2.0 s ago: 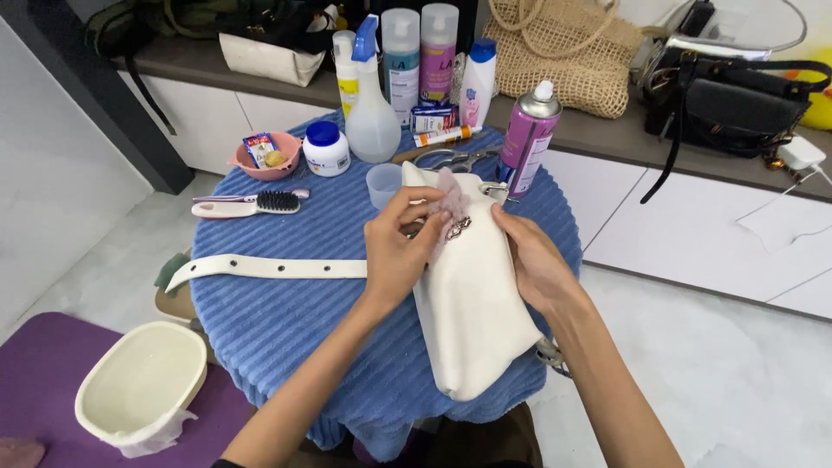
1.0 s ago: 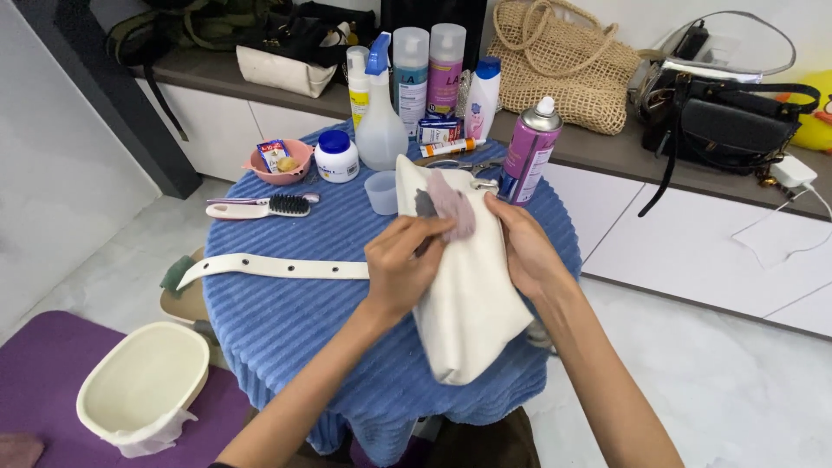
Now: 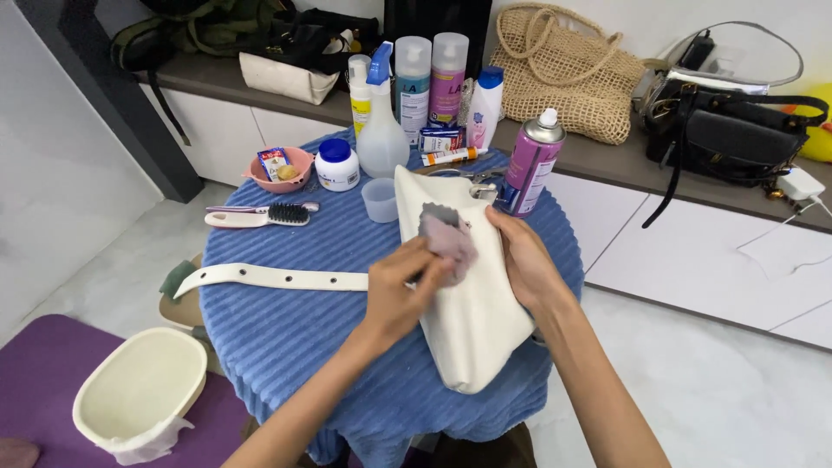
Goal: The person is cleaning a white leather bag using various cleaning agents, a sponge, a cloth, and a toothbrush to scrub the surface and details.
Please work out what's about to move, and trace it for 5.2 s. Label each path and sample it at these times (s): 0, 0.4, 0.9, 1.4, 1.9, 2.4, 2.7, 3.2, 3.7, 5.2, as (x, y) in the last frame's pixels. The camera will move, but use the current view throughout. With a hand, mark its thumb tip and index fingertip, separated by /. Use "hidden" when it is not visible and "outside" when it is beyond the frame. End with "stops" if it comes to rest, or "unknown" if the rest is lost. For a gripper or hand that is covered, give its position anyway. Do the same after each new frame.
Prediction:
white leather bag: (465, 281) (450, 274) (436, 271) (433, 281) (434, 284) (439, 285) (449, 283) (447, 295) (449, 292) (445, 284)
grey and pink polishing cloth: (445, 242) (424, 229) (402, 221) (371, 209) (348, 215) (431, 237) (432, 234) (431, 272) (424, 267) (427, 259)
left hand: (453, 259)/(446, 268) (432, 234)/(424, 225) (394, 225)/(393, 208) (360, 192)/(354, 177) (356, 182)/(346, 193) (428, 258)/(434, 249) (425, 255)/(432, 245) (425, 217)/(437, 228) (426, 245)/(429, 223) (424, 233)/(417, 227)
right hand: (485, 204)/(466, 218) (468, 202)/(448, 217) (459, 204)/(438, 213) (470, 209)/(448, 215) (465, 212)/(446, 226) (465, 213)/(439, 224) (466, 212)/(439, 223) (472, 217)/(448, 231) (464, 213)/(442, 224) (464, 210)/(439, 218)

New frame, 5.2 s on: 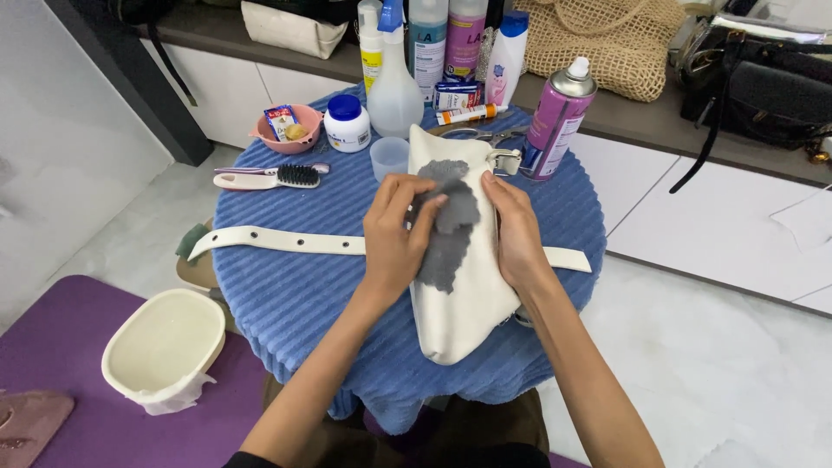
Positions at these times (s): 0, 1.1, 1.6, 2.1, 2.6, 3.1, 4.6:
white leather bag: (463, 250) (453, 243) (458, 246) (459, 248) (461, 262) (459, 266) (451, 266)
grey and pink polishing cloth: (445, 224) (417, 216) (444, 209) (450, 208) (446, 222) (444, 226) (460, 215)
left hand: (441, 195)/(434, 189) (398, 190)/(404, 188) (437, 218)/(447, 210) (446, 209)/(455, 203) (446, 222)/(460, 211) (443, 232)/(461, 223) (464, 199)/(462, 195)
right hand: (485, 170)/(457, 180) (492, 171)/(462, 184) (493, 173)/(459, 183) (502, 173)/(469, 184) (495, 184)/(468, 197) (489, 192)/(466, 198) (493, 184)/(462, 190)

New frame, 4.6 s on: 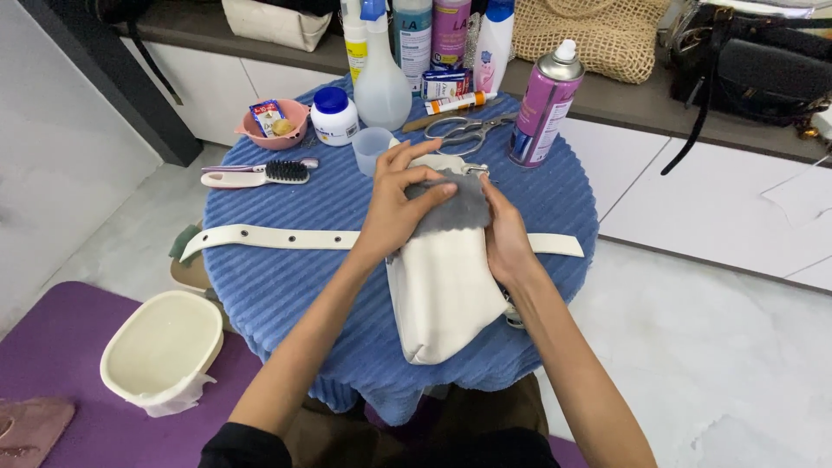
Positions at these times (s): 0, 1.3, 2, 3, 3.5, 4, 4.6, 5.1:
grey and pink polishing cloth: (450, 204) (426, 195) (437, 185) (372, 170) (438, 209) (439, 243) (441, 229) (447, 207)
left hand: (453, 187)/(451, 184) (185, 138)/(167, 141) (448, 206)/(460, 168) (352, 175)/(358, 146) (420, 241)/(451, 223) (453, 295)/(475, 261) (464, 255)/(486, 219) (456, 221)/(456, 180)
right hand: (482, 172)/(452, 179) (493, 163)/(448, 173) (484, 175)/(460, 180) (474, 174)/(454, 177) (479, 181)/(459, 180) (477, 178)/(452, 187) (492, 172)/(459, 187) (510, 172)/(445, 192)

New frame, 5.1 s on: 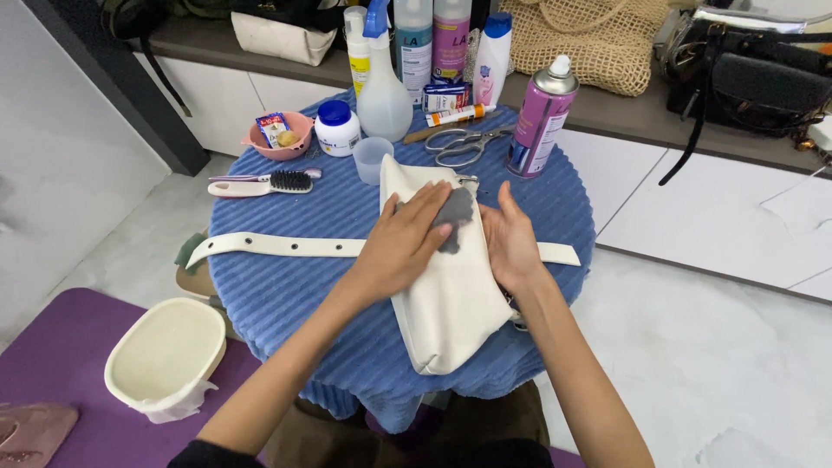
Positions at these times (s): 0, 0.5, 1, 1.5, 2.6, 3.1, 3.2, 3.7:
grey and pink polishing cloth: (442, 217) (442, 212) (441, 206) (416, 202) (431, 206) (438, 215) (434, 207) (431, 208)
left hand: (450, 230)/(451, 191) (464, 199)/(465, 181) (463, 196)/(462, 177) (467, 204)/(467, 175) (449, 230)/(433, 173) (436, 248)/(453, 208) (430, 234)/(443, 192) (423, 226)/(439, 199)
right hand: (503, 183)/(440, 203) (505, 187)/(442, 208) (505, 176)/(440, 198) (502, 171)/(440, 199) (511, 163)/(434, 190) (511, 170)/(452, 184) (503, 170)/(442, 186) (478, 197)/(464, 226)

